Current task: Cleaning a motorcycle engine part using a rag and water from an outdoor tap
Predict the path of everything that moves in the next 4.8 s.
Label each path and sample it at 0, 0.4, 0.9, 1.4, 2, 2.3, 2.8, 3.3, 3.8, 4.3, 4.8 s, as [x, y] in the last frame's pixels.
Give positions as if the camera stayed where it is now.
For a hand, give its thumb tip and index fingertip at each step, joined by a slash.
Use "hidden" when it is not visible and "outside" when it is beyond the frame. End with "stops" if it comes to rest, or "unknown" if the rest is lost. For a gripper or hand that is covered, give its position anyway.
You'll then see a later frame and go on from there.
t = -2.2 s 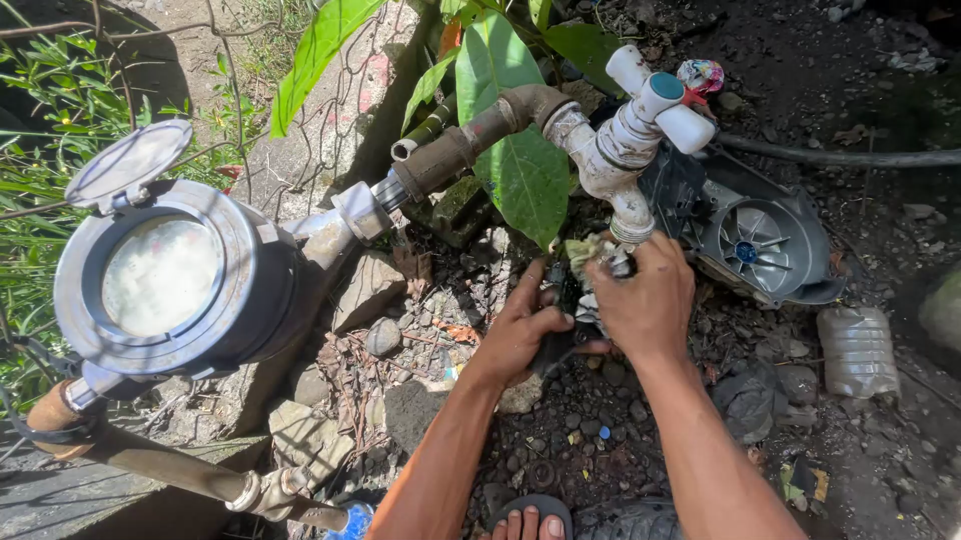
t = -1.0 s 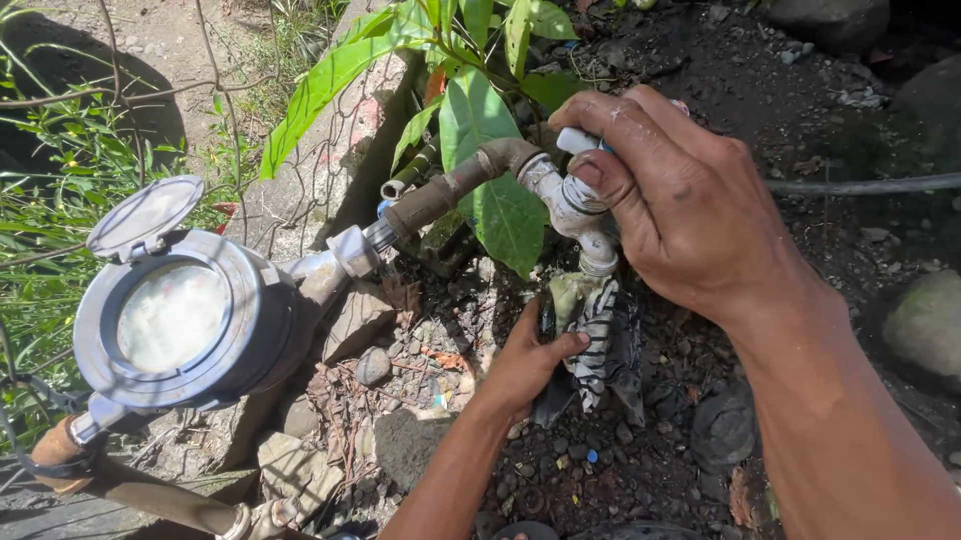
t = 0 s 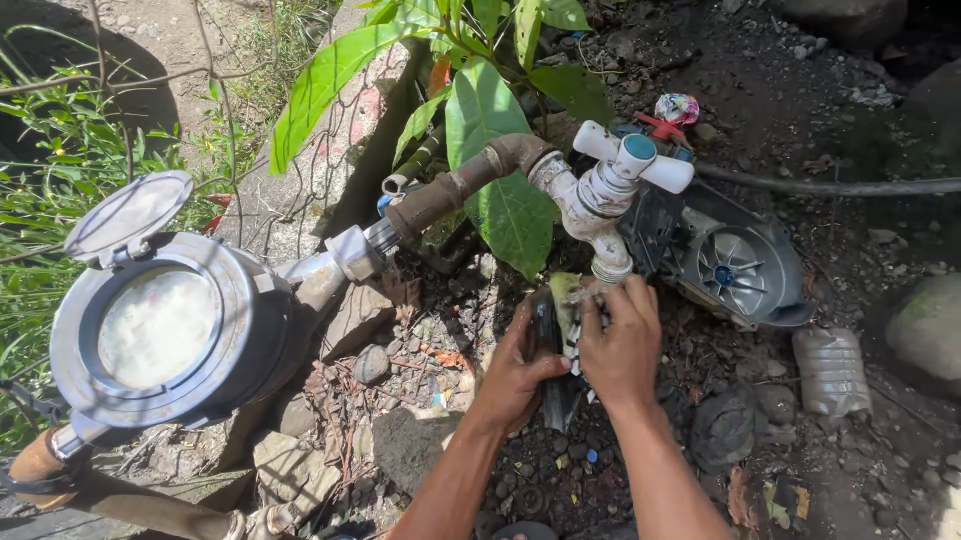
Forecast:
black engine cover: [551, 360] [548, 375] [532, 351] [540, 344] [535, 349] [533, 353] [544, 345] [543, 347] [535, 357] [531, 341] [556, 319]
striped rag: [572, 312] [564, 302] [541, 318] [562, 287] [554, 292] [536, 307] [592, 310] [580, 301] [555, 317] [547, 316] [581, 291]
left hand: [584, 359]/[556, 288] [535, 315]/[557, 300] [517, 280]/[527, 279] [544, 288]/[554, 276] [540, 282]/[557, 281] [538, 284]/[557, 288] [523, 287]/[540, 271] [519, 267]/[555, 273] [528, 249]/[568, 274] [579, 235]/[604, 231] [561, 207]/[582, 200]
right hand: [595, 292]/[591, 282] [564, 312]/[568, 302] [542, 339]/[537, 309] [567, 295]/[572, 294] [566, 317]/[571, 328] [555, 324]/[545, 322] [605, 286]/[601, 272] [594, 288]/[592, 290] [564, 333]/[556, 303] [555, 339]/[545, 317] [586, 302]/[584, 293]

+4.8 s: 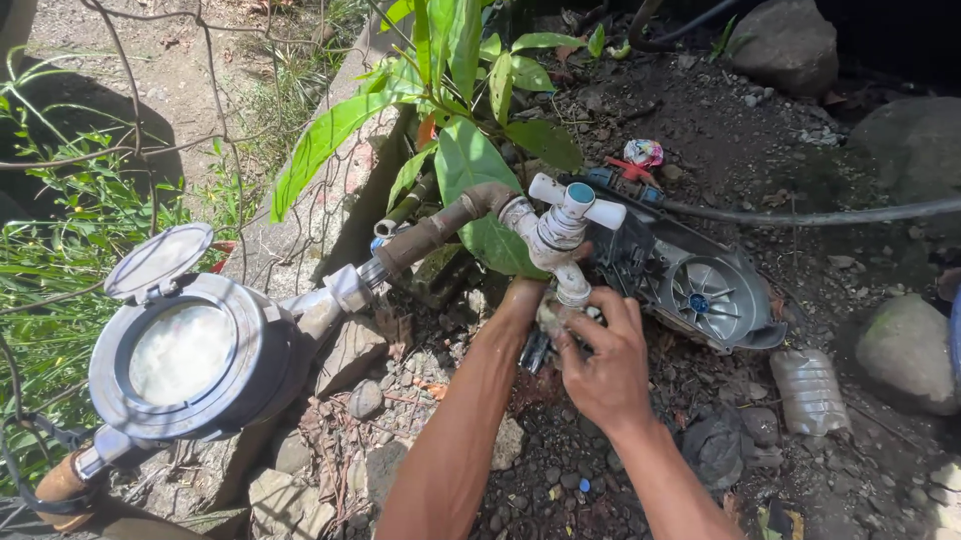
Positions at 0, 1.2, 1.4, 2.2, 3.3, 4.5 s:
black engine cover: [536, 348] [518, 375] [514, 369] [518, 340] [538, 347] [528, 360]
striped rag: [554, 320] [522, 334] [524, 333] [554, 361] [568, 404] [578, 390]
left hand: [534, 243]/[554, 236] [505, 281]/[540, 300] [489, 291]/[526, 291] [511, 298]/[510, 284] [519, 311]/[527, 282] [508, 357]/[506, 341]
right hand: [559, 329]/[557, 322] [528, 344]/[528, 333] [520, 357]/[513, 335] [538, 381]/[535, 360] [572, 386]/[570, 367] [590, 362]/[589, 357]

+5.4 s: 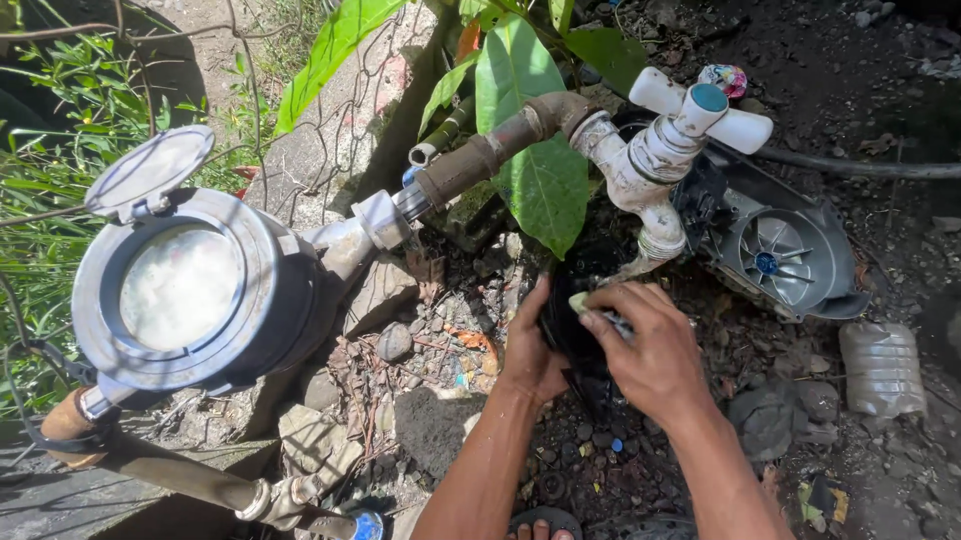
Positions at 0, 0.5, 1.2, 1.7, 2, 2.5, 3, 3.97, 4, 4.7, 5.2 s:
black engine cover: [577, 333] [584, 321] [579, 350] [580, 314] [580, 352] [577, 345] [575, 343] [579, 333] [568, 338] [555, 314] [550, 302]
striped rag: [586, 305] [626, 301] [580, 336] [631, 284] [584, 292] [588, 279] [599, 279] [609, 282] [590, 291] [599, 339] [591, 333]
left hand: [544, 271]/[590, 283] [535, 302]/[574, 299] [556, 285]/[597, 304] [532, 294]/[566, 284] [553, 295]/[585, 298] [555, 279]/[602, 292] [566, 285]/[592, 298] [550, 291]/[586, 293] [546, 292]/[581, 291] [508, 273]/[547, 252] [512, 255]/[547, 248]
right hand: [589, 305]/[585, 295] [662, 275]/[654, 266] [589, 339]/[581, 342] [654, 268]/[657, 251] [588, 294]/[566, 283] [583, 292]/[573, 284] [596, 299]/[581, 297] [603, 286]/[592, 275] [592, 288]/[580, 278] [598, 334]/[596, 316] [597, 318]/[597, 306]

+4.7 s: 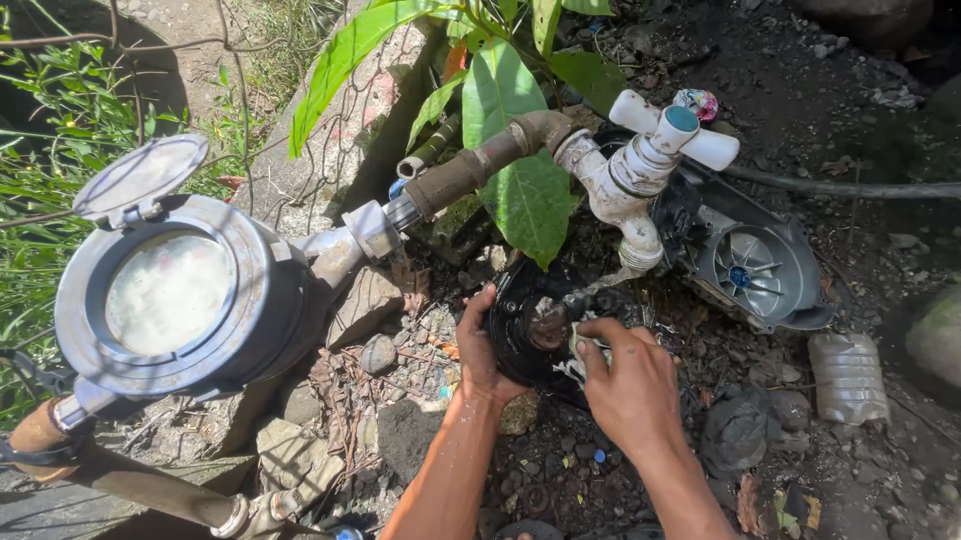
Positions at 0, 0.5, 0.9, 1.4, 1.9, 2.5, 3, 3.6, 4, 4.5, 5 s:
black engine cover: [541, 327] [536, 314] [556, 291] [585, 342] [582, 338] [546, 380] [563, 372] [568, 361] [563, 367] [588, 377] [584, 384]
striped rag: [584, 351] [576, 345] [536, 313] [619, 273] [618, 283] [559, 324] [590, 305] [599, 289] [587, 305] [623, 339] [587, 287]
left hand: [495, 286]/[533, 266] [499, 269]/[533, 262] [527, 280]/[535, 323] [550, 296]/[591, 288] [524, 304]/[568, 259] [532, 317]/[549, 308] [562, 290]/[590, 271] [557, 306]/[576, 294] [571, 301]/[579, 283] [560, 332]/[566, 288] [578, 358]/[588, 295]
right hand: [583, 346]/[581, 328] [582, 330]/[582, 319] [543, 325]/[534, 315] [639, 264]/[636, 251] [613, 287]/[614, 275] [551, 333]/[553, 325] [586, 311]/[584, 305] [601, 289]/[599, 280] [580, 306]/[580, 299] [616, 321]/[624, 305] [609, 290]/[601, 286]

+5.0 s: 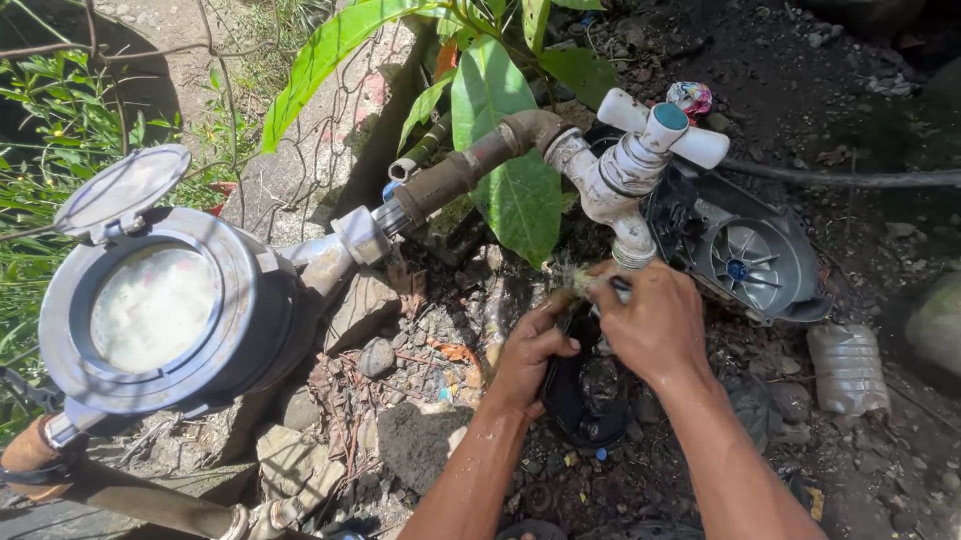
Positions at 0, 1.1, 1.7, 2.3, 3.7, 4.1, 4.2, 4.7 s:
black engine cover: [583, 382] [562, 354] [563, 361] [561, 362] [596, 388] [572, 389] [575, 387] [558, 392]
striped rag: [583, 285] [584, 274] [629, 292] [608, 310] [595, 308] [580, 321] [573, 328] [567, 330]
large green leaf: [505, 150] [505, 150] [505, 150] [505, 150] [505, 150] [502, 139] [489, 144] [521, 102]
left hand: [576, 356]/[585, 292] [566, 299]/[574, 226] [574, 312]/[590, 242] [569, 338]/[582, 268] [583, 324]/[582, 299] [575, 346]/[574, 323] [569, 352]/[569, 326] [560, 350]/[558, 321]
right hand: [605, 288]/[597, 284] [568, 276]/[566, 248] [600, 279]/[599, 267] [594, 294]/[592, 288] [591, 271]/[573, 271] [482, 17]/[515, 28] [445, 24]/outside [481, 44]/[484, 47]

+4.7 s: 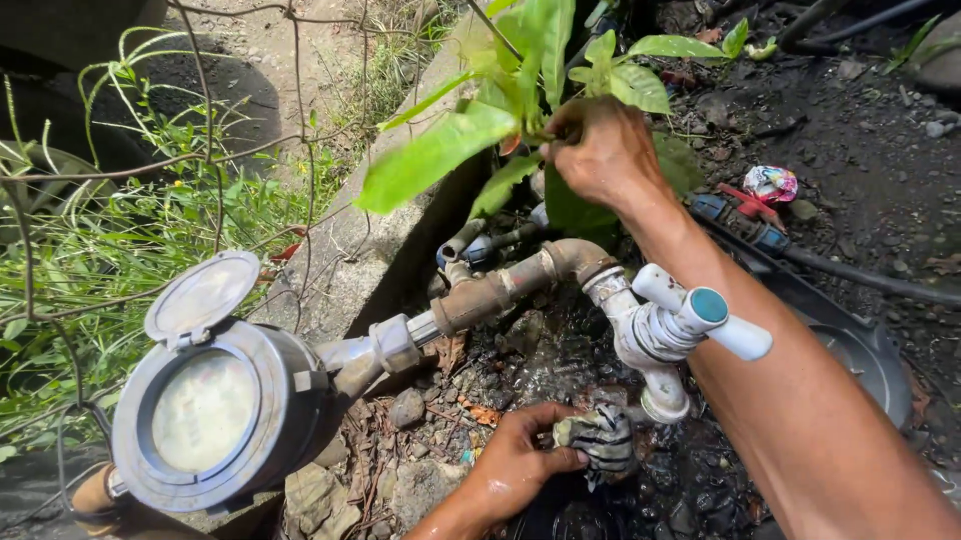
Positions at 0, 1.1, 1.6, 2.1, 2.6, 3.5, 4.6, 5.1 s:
black engine cover: [578, 507] [594, 484] [606, 478] [608, 480] [618, 480] [607, 480] [590, 482] [588, 479]
striped rag: [598, 440] [621, 407] [635, 401] [659, 368] [678, 398] [659, 428] [650, 441] [647, 438]
left hand: [586, 461]/[589, 426] [596, 382]/[613, 362] [612, 464]/[630, 353] [607, 457]/[637, 357] [619, 471]/[662, 378] [597, 442]/[610, 361] [602, 433]/[626, 377] [602, 430]/[623, 383]
right hand: [546, 143]/[549, 145] [617, 416]/[612, 410] [625, 408]/[616, 402] [637, 386]/[634, 382] [686, 398]/[684, 387] [694, 379]/[671, 376] [615, 402]/[640, 385] [620, 388]/[637, 370]

